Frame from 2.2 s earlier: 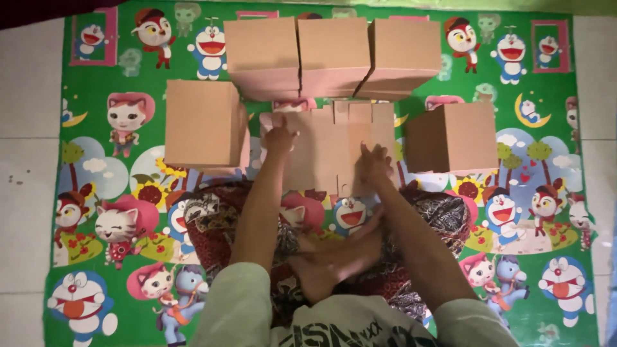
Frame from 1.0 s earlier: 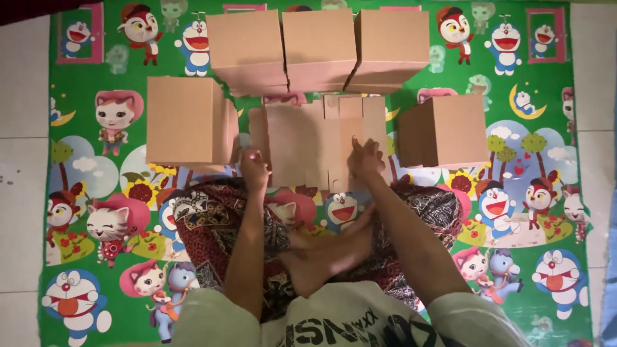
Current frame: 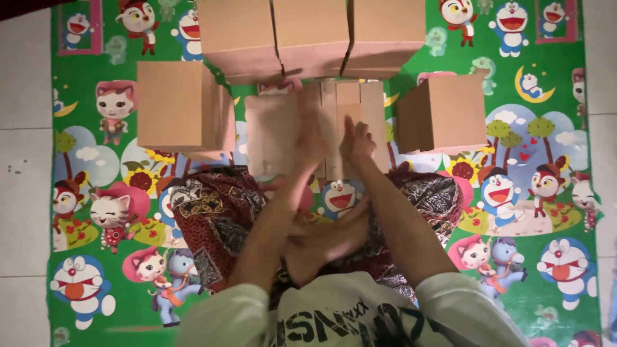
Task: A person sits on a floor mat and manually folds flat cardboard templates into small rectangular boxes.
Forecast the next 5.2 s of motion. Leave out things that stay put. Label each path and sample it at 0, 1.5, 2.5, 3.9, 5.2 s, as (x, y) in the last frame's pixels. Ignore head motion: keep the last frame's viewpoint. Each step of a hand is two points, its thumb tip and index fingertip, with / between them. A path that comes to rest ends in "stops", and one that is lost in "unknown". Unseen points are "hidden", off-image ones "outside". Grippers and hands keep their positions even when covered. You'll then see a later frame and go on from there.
left hand: (319, 142)/(309, 116) (322, 140)/(314, 118) (331, 183)/(305, 157) (323, 164)/(303, 157) (325, 142)/(328, 125)
right hand: (350, 140)/(348, 122) (352, 152)/(330, 131) (346, 169)/(361, 140) (376, 152)/(384, 143) (347, 161)/(353, 143)

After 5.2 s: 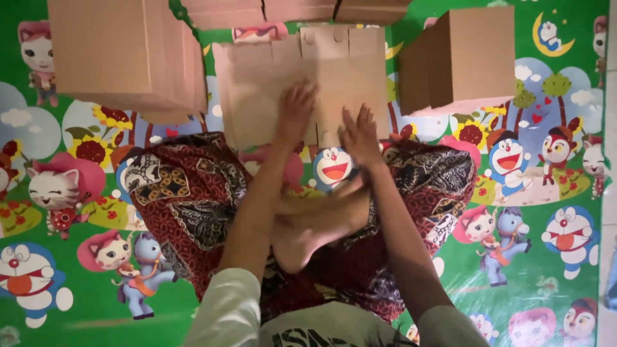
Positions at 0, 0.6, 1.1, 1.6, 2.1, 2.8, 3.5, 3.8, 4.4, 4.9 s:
flat brown cardboard box template: (303, 89) (303, 86) (304, 87) (311, 87) (307, 83) (290, 92) (297, 96) (295, 96) (302, 101) (296, 95)
left hand: (316, 102)/(319, 82) (320, 139)/(316, 111) (320, 141)/(310, 114) (316, 151)/(314, 114) (297, 143)/(306, 110) (233, 136)/(226, 150) (236, 139)/(223, 139) (231, 139)/(221, 138) (234, 141)/(223, 140) (223, 137)/(219, 135)
right hand: (341, 126)/(348, 104) (342, 131)/(342, 106) (351, 138)/(349, 106) (342, 144)/(323, 111) (334, 137)/(318, 109) (276, 132)/(275, 125) (267, 126)/(270, 124) (263, 132)/(266, 133) (253, 151)/(272, 130) (294, 126)/(298, 113)

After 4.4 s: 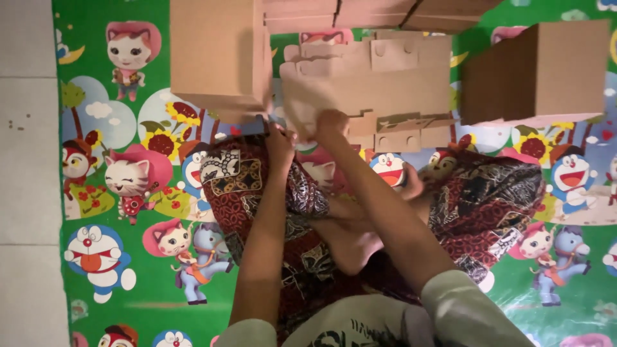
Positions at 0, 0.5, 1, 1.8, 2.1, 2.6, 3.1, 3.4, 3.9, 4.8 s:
flat brown cardboard box template: (366, 96) (374, 89) (381, 87) (370, 91) (376, 91) (378, 93) (388, 84) (387, 89) (394, 82) (390, 80)
left hand: (295, 131)/(285, 129) (294, 126)/(289, 123) (379, 83)/(376, 70) (377, 94)/(391, 74) (360, 72)/(372, 59) (371, 102)/(388, 75) (382, 95)/(396, 69) (380, 93)/(402, 69) (350, 84)/(346, 38) (341, 76)/(333, 38)
right hand: (310, 143)/(329, 124) (370, 120)/(377, 106) (435, 74)/(437, 34) (430, 103)/(433, 62) (426, 92)/(435, 72) (409, 88)/(414, 68) (420, 81)/(412, 62) (413, 89)/(406, 73) (403, 62)/(406, 61) (387, 73)/(389, 64)

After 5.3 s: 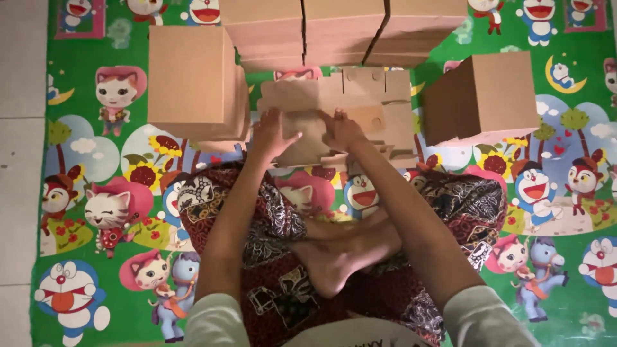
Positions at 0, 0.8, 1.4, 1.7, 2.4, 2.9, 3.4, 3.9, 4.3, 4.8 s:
flat brown cardboard box template: (335, 127) (338, 139) (339, 138) (339, 135) (341, 136) (337, 146) (341, 144) (342, 159) (344, 181) (346, 187)
left hand: (300, 135)/(282, 113) (282, 141)/(272, 107) (301, 162)/(287, 128) (296, 161)/(286, 122) (298, 158)/(281, 123) (399, 159)/(401, 146) (408, 151)/(414, 145) (377, 197)/(370, 185) (370, 210)/(364, 193) (377, 220)/(380, 202)
right hand: (327, 138)/(321, 113) (318, 147)/(299, 124) (305, 161)/(298, 123) (297, 162)/(290, 123) (326, 159)/(329, 128) (386, 145)/(395, 162) (385, 181)/(386, 187) (387, 190)/(393, 186) (385, 203)/(390, 199) (391, 224)/(396, 217)

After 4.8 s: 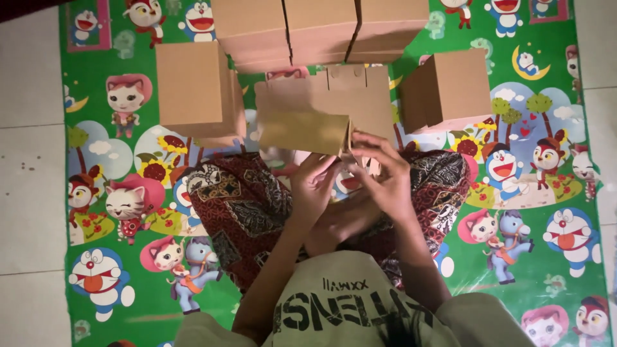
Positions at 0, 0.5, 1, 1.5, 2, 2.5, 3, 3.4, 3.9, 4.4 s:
flat brown cardboard box template: (307, 133) (328, 102) (334, 122) (345, 97) (298, 123) (291, 125) (325, 113) (317, 123) (304, 122) (307, 123)
left hand: (340, 166)/(339, 146) (358, 164)/(363, 141) (360, 159)/(364, 158) (385, 142)/(391, 132) (326, 170)/(344, 153) (329, 190)/(330, 175) (308, 172)/(313, 168) (350, 189)/(345, 185) (321, 172)/(319, 171) (327, 172)/(325, 167)
right hand: (347, 163)/(350, 155) (354, 162)/(359, 154) (366, 160)/(366, 161) (370, 147)/(384, 151) (386, 167)/(388, 159) (339, 151)/(340, 140) (355, 156)/(361, 147) (349, 166)/(350, 168) (344, 168)/(347, 168) (332, 172)/(334, 167)

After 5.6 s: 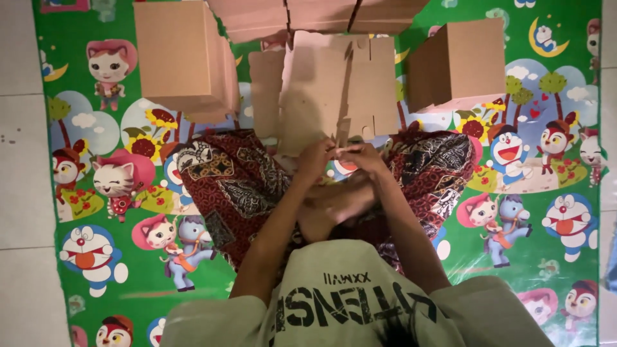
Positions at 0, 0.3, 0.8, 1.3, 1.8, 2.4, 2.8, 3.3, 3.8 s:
flat brown cardboard box template: (314, 94) (314, 94) (313, 96) (307, 100) (308, 104) (304, 100) (297, 103) stops

